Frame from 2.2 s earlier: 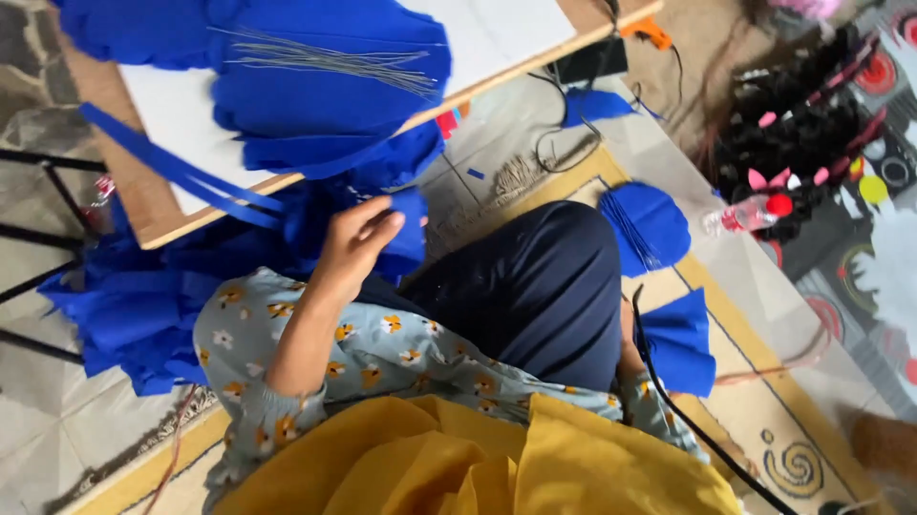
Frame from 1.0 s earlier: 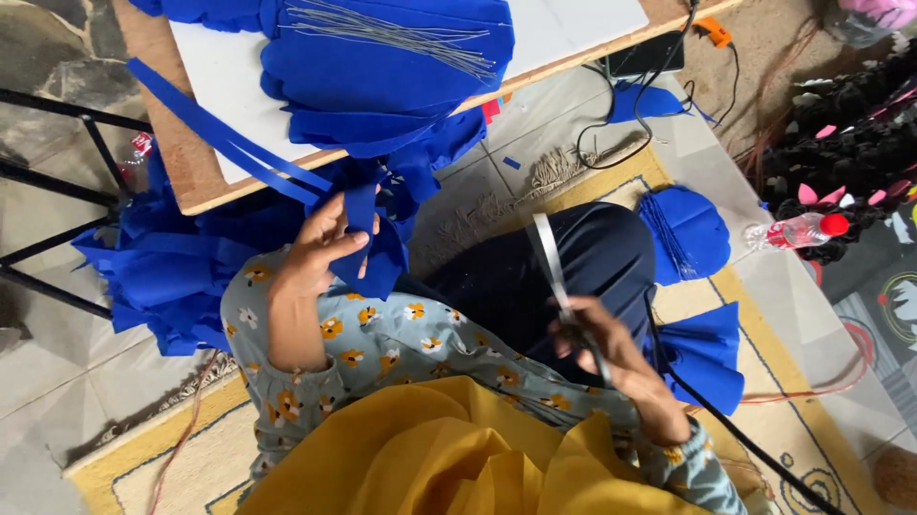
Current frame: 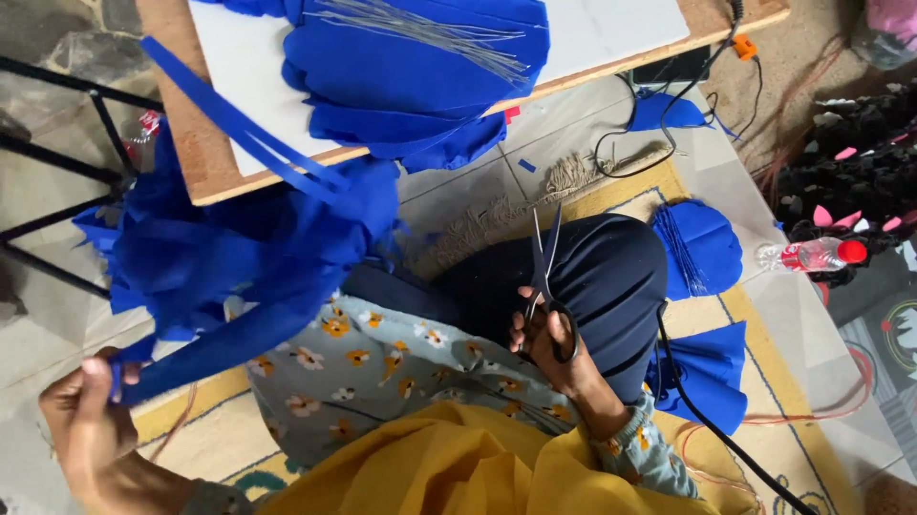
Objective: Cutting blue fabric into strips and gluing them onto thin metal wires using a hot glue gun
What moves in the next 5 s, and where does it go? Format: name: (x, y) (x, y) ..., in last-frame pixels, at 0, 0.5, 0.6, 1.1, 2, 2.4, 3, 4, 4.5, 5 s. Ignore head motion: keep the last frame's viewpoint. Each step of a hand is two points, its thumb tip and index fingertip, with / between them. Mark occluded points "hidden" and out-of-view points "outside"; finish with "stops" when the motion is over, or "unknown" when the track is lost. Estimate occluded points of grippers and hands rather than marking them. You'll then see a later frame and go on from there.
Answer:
black-handled scissors: (545, 290) (530, 288) (528, 288) (535, 298) (571, 322) (579, 333) (560, 305) stops
thin wire partly wrapped in blue fabric: hidden hidden hidden hidden hidden hidden (378, 269) outside outside outside
long blue fabric scrap: (272, 308) (281, 305) (281, 305) (313, 266) (283, 329) (334, 308) (328, 290) stops
triangular blue fabric piece: hidden hidden hidden hidden hidden (400, 354) (363, 234) (489, 198) (482, 178) (516, 177)
left hand: (112, 359)/(127, 377) (179, 287)/(155, 269) (253, 248)/(238, 222) (347, 208)/(325, 219) (277, 395)/(304, 398) (396, 395)/(395, 401) (369, 249)/(371, 239) (464, 236)/(497, 228) (458, 233)/(496, 215) (383, 279)/(393, 254)
right hand: (554, 316)/(521, 291) (545, 316)/(515, 291) (545, 315)/(516, 288) (551, 320)/(520, 290) (575, 351)/(597, 311) (589, 368)/(602, 333) (520, 387)/(512, 363) (627, 16)/(635, 13) (540, 149)/(502, 177) (528, 182)/(527, 169)

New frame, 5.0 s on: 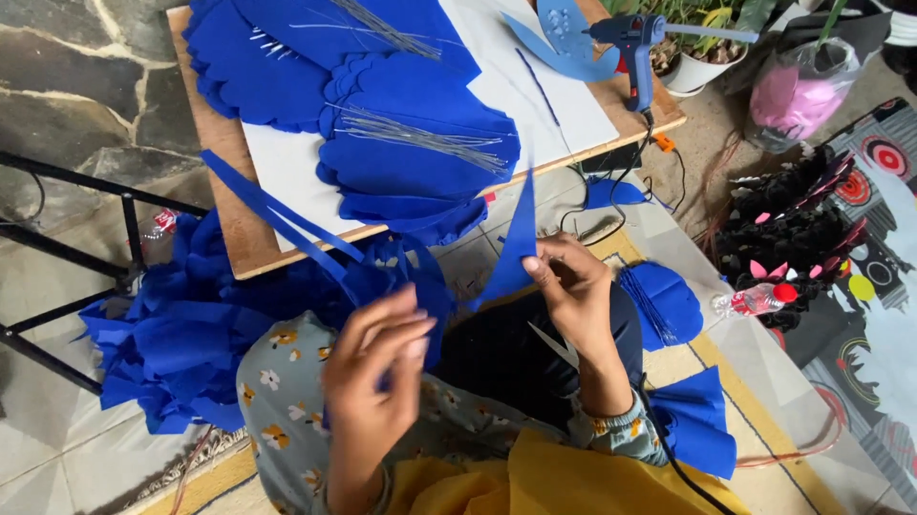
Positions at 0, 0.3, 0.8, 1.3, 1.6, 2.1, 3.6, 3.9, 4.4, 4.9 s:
black-handled scissors: (565, 352) (565, 352) (565, 352) (571, 366) (570, 366) (571, 367) (535, 364) (564, 346) (563, 313) (572, 307)
triangular blue fabric piece: (513, 257) (478, 340) (451, 279) (460, 271) (463, 277) (457, 271) (480, 316) (482, 333) (504, 329) (495, 305)
left hand: (428, 341)/(437, 319) (439, 317)/(454, 271) (451, 296)/(439, 254) (465, 300)/(446, 253) (460, 318)/(456, 257) (452, 310)/(452, 257) (465, 331)/(489, 290) (473, 343)/(498, 303) (451, 317)/(440, 281) (500, 334)/(508, 299)
right hand: (523, 260)/(520, 251) (492, 304)/(477, 314) (587, 363)/(586, 337) (606, 404)/(606, 360) (611, 400)/(607, 363) (590, 423)/(592, 371) (531, 412)/(533, 363) (553, 401)/(549, 342) (534, 335)/(546, 310) (523, 318)/(541, 299)

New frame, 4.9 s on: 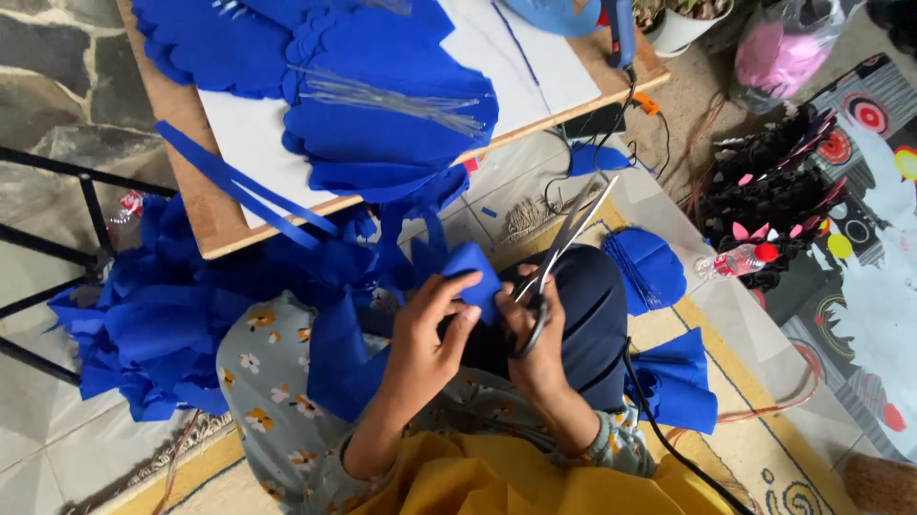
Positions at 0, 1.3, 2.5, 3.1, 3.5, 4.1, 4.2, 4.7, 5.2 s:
black-handled scissors: (542, 275) (487, 367) (492, 363) (492, 357) (494, 356) (493, 364) stops
triangular blue fabric piece: (471, 279) (411, 262) (434, 274) (445, 279) (448, 280) (418, 262) (418, 263) (439, 279) (438, 279)
left hand: (476, 309)/(484, 271) (425, 304)/(416, 251) (443, 313)/(440, 260) (454, 321)/(443, 254) (460, 329)/(446, 252) (435, 296)/(428, 253) (435, 295)/(424, 254) (445, 308)/(440, 259) (449, 308)/(442, 261)
right hand: (502, 292)/(521, 271) (485, 416)/(473, 361) (484, 407)/(479, 355) (487, 404)/(480, 350) (488, 402)/(480, 347) (487, 407)/(479, 351) (485, 409)/(478, 353) stops

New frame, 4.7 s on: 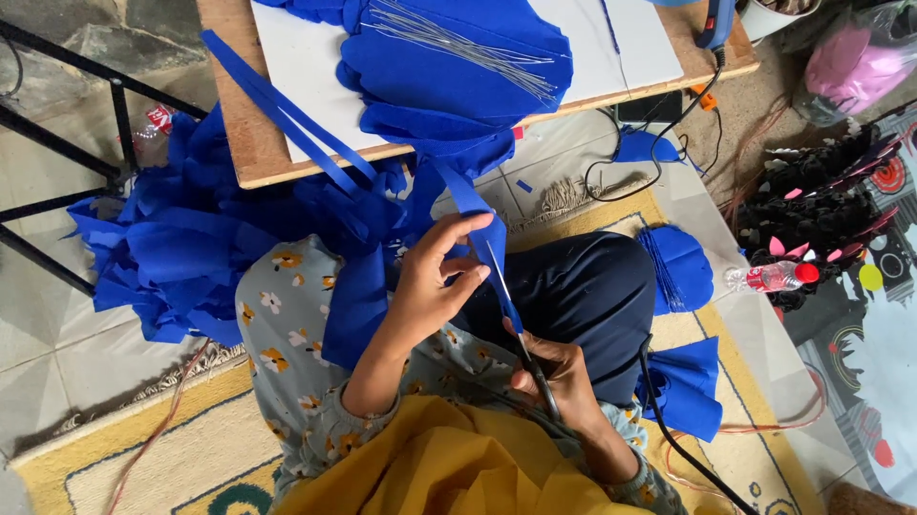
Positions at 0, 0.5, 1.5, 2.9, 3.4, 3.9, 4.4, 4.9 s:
black-handled scissors: (520, 339) (523, 340) (526, 354) (538, 370) (622, 312) (604, 312) (615, 301) (615, 301)
triangular blue fabric piece: (484, 240) (483, 240) (483, 273) (467, 277) (465, 298) hidden hidden hidden
short narrow blue fabric strip: hidden hidden (465, 345) (446, 345) (453, 313) (519, 255) (612, 237) (663, 266)
left hand: (484, 272)/(490, 219) (488, 273)/(492, 222) (469, 313)/(503, 255) (451, 325)/(490, 254) (459, 294)/(479, 244) (503, 243)/(492, 202) (620, 236)/(632, 200) (609, 30)/(626, 37)
right hand: (508, 379)/(504, 329) (509, 381)/(501, 328) (560, 400)/(508, 350) (552, 412)/(526, 352) (607, 335)/(634, 323) (612, 339)/(621, 313) (601, 265)/(610, 250) (663, 279)/(660, 273)

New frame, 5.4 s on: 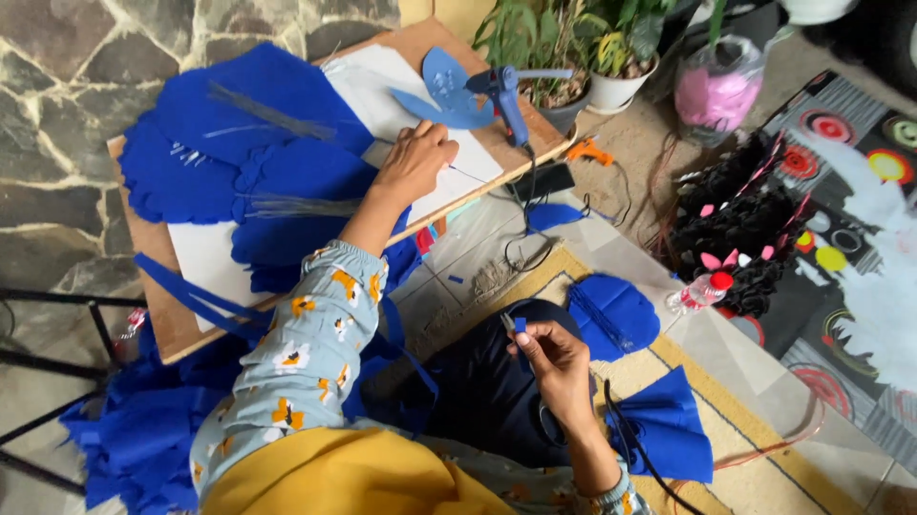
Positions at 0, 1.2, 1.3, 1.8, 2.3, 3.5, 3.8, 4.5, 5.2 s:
thin wire partly wrapped in blue fabric: (453, 167) (391, 287) (390, 287) (391, 289) (389, 289) (352, 280) (348, 273) (345, 267) (350, 276)
short narrow blue fabric strip: (519, 328) (419, 284) (420, 284) (420, 288) (419, 288) (437, 163) stops
left hand: (443, 159)/(444, 161) (400, 295)/(403, 280) (398, 297)/(403, 283) (397, 302)/(405, 289) (395, 301)/(401, 290) (357, 291)/(359, 277) (348, 292)/(349, 276) (343, 288)/(343, 279) (350, 293)/(352, 281)
right hand: (518, 337)/(516, 336) (419, 289)/(412, 296) (419, 288)/(411, 296) (417, 287)/(409, 297) (415, 286)/(413, 298) (417, 180)/(424, 136) (304, 303)/(291, 297) (525, 184)/(552, 152) (495, 107)/(510, 118)

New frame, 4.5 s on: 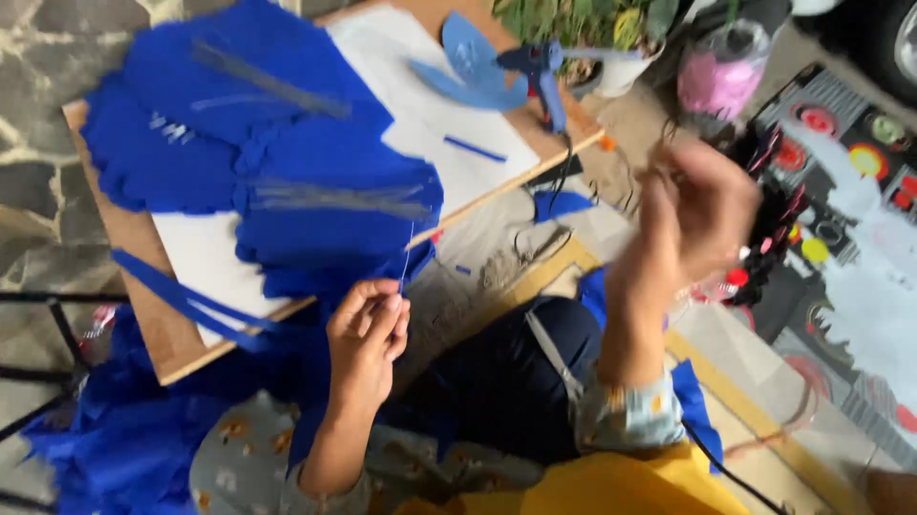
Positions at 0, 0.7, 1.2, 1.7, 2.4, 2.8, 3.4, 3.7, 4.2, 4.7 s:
blue hot glue gun: (537, 64) (548, 72) (573, 157) (507, 304) (511, 310) (511, 314) (514, 315) (513, 317) (515, 312) (524, 286)
thin wire partly wrapped in blue fabric: (403, 279) (409, 289) (396, 283) (406, 301) (411, 300) (412, 302) (414, 304) (416, 303) stops
left hand: (398, 302)/(396, 291) (405, 307)/(406, 293) (394, 307)/(394, 286) (407, 314)/(407, 295) (411, 316)/(413, 299) (412, 315)/(412, 297) (415, 317)/(416, 299) stops
right hand: (634, 195)/(674, 162) (532, 92)/(545, 105) (554, 172)/(543, 182) (491, 310)/(503, 306) (496, 326)/(507, 299) (495, 329)/(507, 302) (497, 327)/(508, 301) (495, 326)/(506, 301) (499, 324)/(511, 295) (509, 299)/(507, 299)

